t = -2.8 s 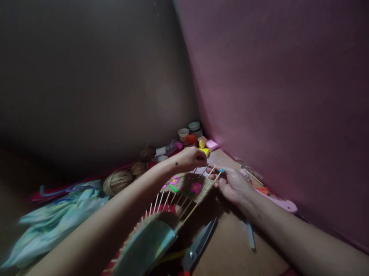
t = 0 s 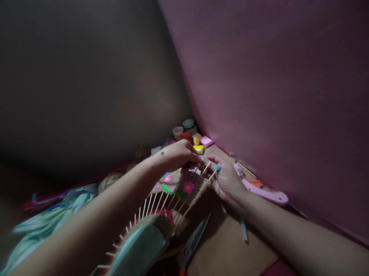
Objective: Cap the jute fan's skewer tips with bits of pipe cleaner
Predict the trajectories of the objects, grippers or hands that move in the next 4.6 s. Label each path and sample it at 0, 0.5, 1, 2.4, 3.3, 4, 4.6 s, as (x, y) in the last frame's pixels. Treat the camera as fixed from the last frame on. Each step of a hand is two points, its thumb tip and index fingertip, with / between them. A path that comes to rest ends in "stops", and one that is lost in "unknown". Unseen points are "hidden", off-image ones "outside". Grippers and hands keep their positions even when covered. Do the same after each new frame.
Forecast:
blue pipe cleaner: hidden hidden hidden (176, 130) (143, 145) hidden hidden
left hand: (204, 162)/(201, 166) (202, 162)/(199, 167) (200, 162)/(200, 167) (202, 155)/(202, 159) (197, 159)/(195, 162) (204, 159)/(205, 160) (202, 159)/(202, 159)

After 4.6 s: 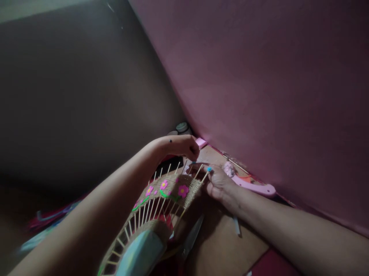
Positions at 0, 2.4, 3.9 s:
jute fan with skewers and pink flowers: (148, 218) (145, 228) (133, 231)
blue pipe cleaner: hidden (145, 158) (156, 144)
red-handled scissors: (185, 250) (185, 250) (151, 201)
left hand: (194, 161)/(194, 161) (187, 175)/(191, 177) (156, 218)/(160, 211)

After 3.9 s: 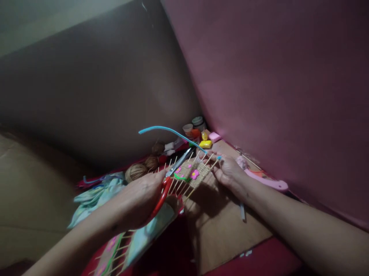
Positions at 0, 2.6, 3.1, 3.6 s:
jute fan with skewers and pink flowers: (153, 198) (154, 202) (151, 205) (153, 203)
blue pipe cleaner: (174, 132) (213, 156) stops
red-handled scissors: (168, 176) (174, 221) (193, 232) (194, 233)
left hand: (172, 188)/(175, 186) (179, 244)/(186, 230) (194, 245)/(198, 236) (185, 260)/(191, 241)

